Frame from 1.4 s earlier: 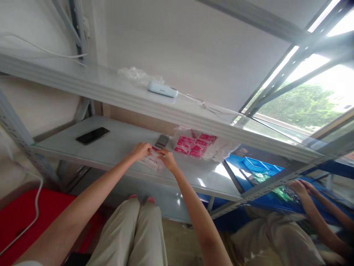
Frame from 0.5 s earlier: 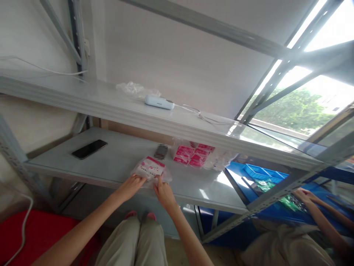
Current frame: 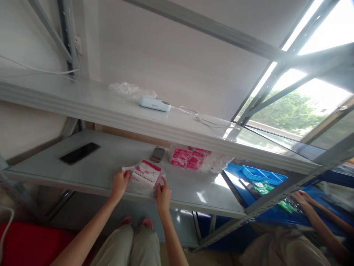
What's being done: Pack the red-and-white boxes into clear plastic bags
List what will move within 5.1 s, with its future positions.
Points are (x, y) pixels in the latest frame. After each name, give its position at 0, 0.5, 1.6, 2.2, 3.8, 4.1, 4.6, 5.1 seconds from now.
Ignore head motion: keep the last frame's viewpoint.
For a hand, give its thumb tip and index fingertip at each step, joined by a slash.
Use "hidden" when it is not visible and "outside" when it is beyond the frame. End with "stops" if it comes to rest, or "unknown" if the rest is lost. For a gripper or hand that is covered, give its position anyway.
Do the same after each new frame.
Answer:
red-and-white box: (147, 174) (148, 171) (148, 171) (147, 164) (93, 154) (90, 152) stops
clear plastic bag: (144, 182) (147, 178) (146, 177) (146, 177) (146, 177) (146, 177) (146, 177) (142, 171)
left hand: (129, 172)/(132, 173) (139, 160)/(140, 161) (139, 171)/(139, 168) (135, 157)/(135, 149) (78, 165)/(70, 155) (77, 164)/(70, 156) (74, 170)/(72, 160) (127, 176)/(127, 167)
right hand: (161, 183)/(160, 179) (162, 166)/(160, 166) (143, 182)/(142, 160) (149, 170)/(145, 154) (96, 167)/(93, 154) (93, 164)/(91, 151) (119, 167)/(128, 154) (142, 158)/(140, 159)

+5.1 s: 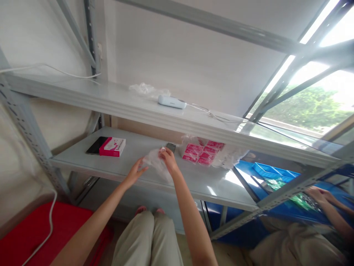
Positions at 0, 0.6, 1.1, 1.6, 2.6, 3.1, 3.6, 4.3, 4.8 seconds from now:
clear plastic bag: (158, 164) (165, 170) (165, 174) (165, 177) (165, 158) (167, 158) (165, 161) (159, 171) (158, 176)
left hand: (147, 167)/(146, 159) (154, 167)/(153, 164) (155, 164)/(154, 164) (156, 164)/(154, 165) (148, 146)/(148, 149) (159, 163)/(157, 167) unknown
right hand: (160, 151)/(158, 152) (174, 156)/(174, 155) (176, 158)/(175, 157) (176, 161)/(175, 159) (186, 157)/(180, 157) (168, 165)/(165, 164) (167, 169)/(163, 168) (186, 185)/(182, 182) (183, 178)/(179, 165)

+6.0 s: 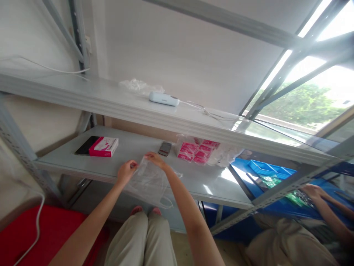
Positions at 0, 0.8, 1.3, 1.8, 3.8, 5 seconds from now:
clear plastic bag: (150, 183) (151, 182) (149, 184) (150, 184) (150, 170) (137, 167)
left hand: (139, 165)/(138, 166) (142, 169)/(140, 167) (141, 169)/(139, 170) (139, 172)/(139, 172) (142, 147)/(144, 147) (118, 147)/(115, 140)
right hand: (146, 158)/(145, 157) (149, 159)/(151, 165) unknown

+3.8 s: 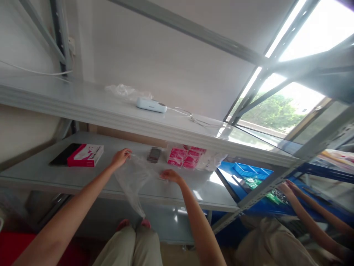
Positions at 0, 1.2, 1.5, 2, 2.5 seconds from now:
red-and-white box: (86, 155) (83, 156) (86, 155) (96, 149) hidden
clear plastic bag: (136, 180) (121, 177) (121, 177) (117, 181) (86, 173)
left hand: (129, 155)/(131, 154) (101, 155)/(98, 148) (97, 161)/(92, 151) (87, 154)/(95, 147) unknown

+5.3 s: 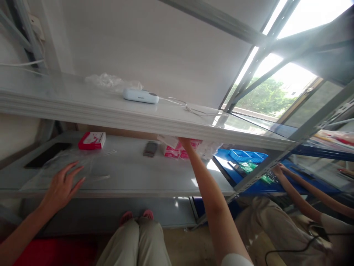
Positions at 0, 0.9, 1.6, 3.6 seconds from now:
clear plastic bag: hidden (155, 173) (147, 180) (159, 184)
left hand: (83, 178)/(86, 165) (122, 167)/(117, 161) (137, 193)/(138, 190) (136, 167)/(137, 161)

